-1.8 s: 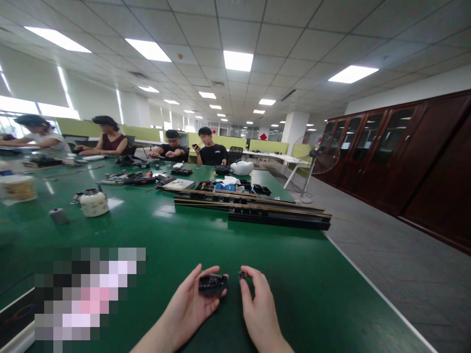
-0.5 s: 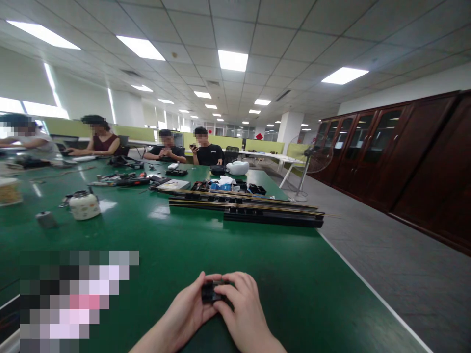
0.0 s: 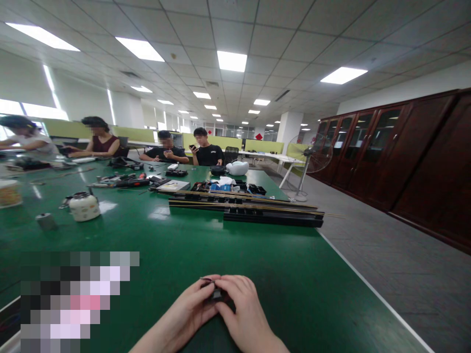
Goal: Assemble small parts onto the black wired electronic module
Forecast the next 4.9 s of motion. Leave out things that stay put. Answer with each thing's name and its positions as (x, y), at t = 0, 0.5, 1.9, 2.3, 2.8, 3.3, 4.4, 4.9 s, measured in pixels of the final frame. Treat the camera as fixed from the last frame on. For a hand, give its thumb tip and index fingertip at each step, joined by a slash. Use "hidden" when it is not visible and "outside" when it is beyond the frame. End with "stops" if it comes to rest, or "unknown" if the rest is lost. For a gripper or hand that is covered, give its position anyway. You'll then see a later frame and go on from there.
left hand: (215, 284)/(219, 278) (217, 296)/(219, 279) (212, 297)/(215, 273) (211, 297)/(215, 280) (207, 300)/(213, 275) stops
right hand: (221, 304)/(214, 286) (224, 305)/(218, 281) (230, 299)/(224, 281) (230, 299)/(224, 279) (227, 303)/(220, 284) (225, 304)/(219, 292) stops

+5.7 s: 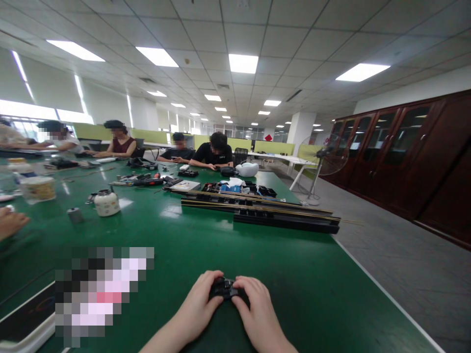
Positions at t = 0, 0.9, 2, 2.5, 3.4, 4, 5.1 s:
small dark gray part: (234, 291) (257, 272) (233, 293) (233, 293) (232, 291) (227, 293) (229, 288)
left hand: (218, 297)/(224, 277) (217, 294)/(222, 272) (222, 302)/(228, 278) (222, 301)/(228, 276) (226, 297)/(227, 274) (229, 294)/(225, 277) (217, 270)/(237, 276)
right hand: (238, 297)/(232, 290) (256, 276)/(257, 265) (236, 298)/(230, 290) (236, 298)/(230, 290) (236, 302)/(232, 282) (236, 303)/(229, 284) (239, 299)/(234, 283)

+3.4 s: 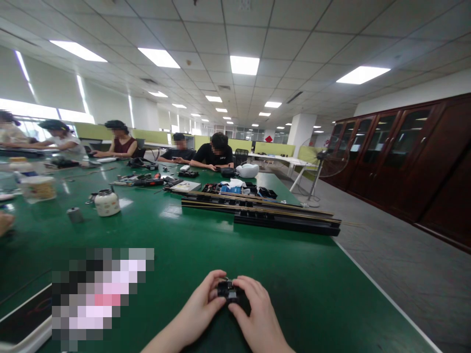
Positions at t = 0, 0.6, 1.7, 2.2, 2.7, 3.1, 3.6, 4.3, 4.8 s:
black wired electronic module: (230, 291) (225, 291) (228, 286) (225, 292) (223, 292) (222, 293) (218, 287) stops
small dark gray part: (232, 294) (227, 296) (229, 291) (229, 299) (228, 299) (230, 298) (247, 281) (268, 272) (255, 277)
left hand: (227, 300)/(228, 276) (229, 297)/(225, 280) (217, 272)/(237, 279) (219, 276)/(234, 282) (220, 275)/(234, 284) (219, 275)/(232, 284) (213, 270)/(225, 277) stops
right hand: (236, 305)/(232, 285) (236, 306)/(229, 287) (239, 302)/(235, 286) (233, 308)/(227, 296) (233, 307)/(226, 295) (233, 303)/(226, 295) (248, 288)/(247, 274) (267, 276)/(271, 265) (253, 282)/(255, 273)

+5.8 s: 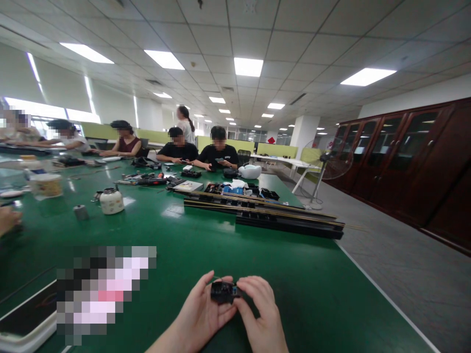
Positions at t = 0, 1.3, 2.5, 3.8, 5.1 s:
small dark gray part: (235, 291) (228, 300) (227, 292) stops
right hand: (240, 299)/(237, 289) (232, 308)/(225, 294) (236, 301)/(233, 282) stops

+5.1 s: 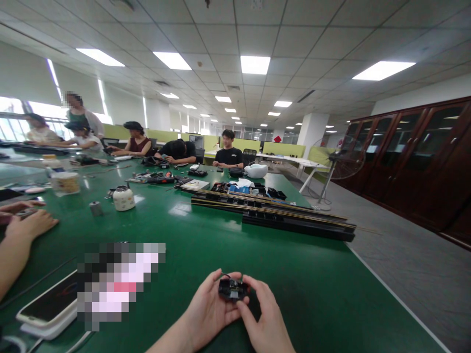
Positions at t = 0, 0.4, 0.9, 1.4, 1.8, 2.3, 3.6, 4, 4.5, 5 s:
black wired electronic module: (233, 289) (232, 291) (241, 281) (241, 284) (240, 285) (237, 289) (238, 284) stops
small dark gray part: (234, 294) (233, 296) (243, 285) (242, 288) (243, 291) (241, 295) (251, 283) (263, 279) (271, 276) (272, 275)
left hand: (224, 270)/(239, 276) (224, 271)/(238, 277) (234, 284)/(235, 266) (237, 289)/(235, 262) (234, 298)/(235, 275) (238, 302)/(235, 278) (235, 296)/(233, 271) (235, 292)/(233, 269) (233, 289)/(232, 266) (233, 288)/(231, 265)
right hand: (244, 302)/(241, 280) (243, 305)/(239, 280) (252, 292)/(251, 275) (251, 293)/(251, 274) (252, 294)/(250, 275) (245, 301)/(239, 287) (255, 290)/(251, 279) (265, 285)/(260, 271) (272, 282)/(268, 269) (271, 282)/(269, 270)

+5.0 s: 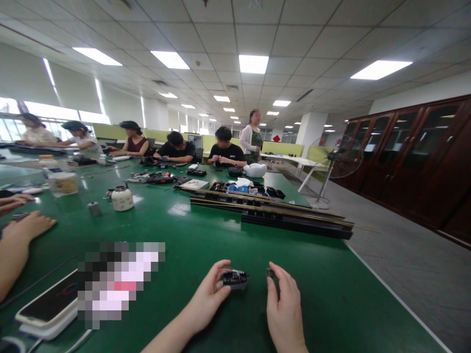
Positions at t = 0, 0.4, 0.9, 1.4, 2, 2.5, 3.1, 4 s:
black wired electronic module: (235, 278) (236, 280) (234, 284) (236, 287) (234, 285) (235, 283) (237, 282) (237, 288)
small dark gray part: (270, 273) (254, 280) (239, 290) (241, 292) (239, 291) (239, 288) (240, 286) (241, 293)
left hand: (232, 286)/(230, 263) (233, 287)/(232, 264) (236, 294)/(236, 268) (236, 296)/(236, 271) (236, 293)/(235, 268) (233, 290)/(233, 264) (236, 292)/(233, 262) (235, 296)/(237, 276)
right hand: (269, 279)/(268, 267) (254, 286)/(252, 276) (244, 295)/(238, 284) (243, 297)/(236, 285) (243, 297)/(238, 281) (247, 294)/(243, 277) (250, 294)/(244, 278) (246, 299)/(240, 286)

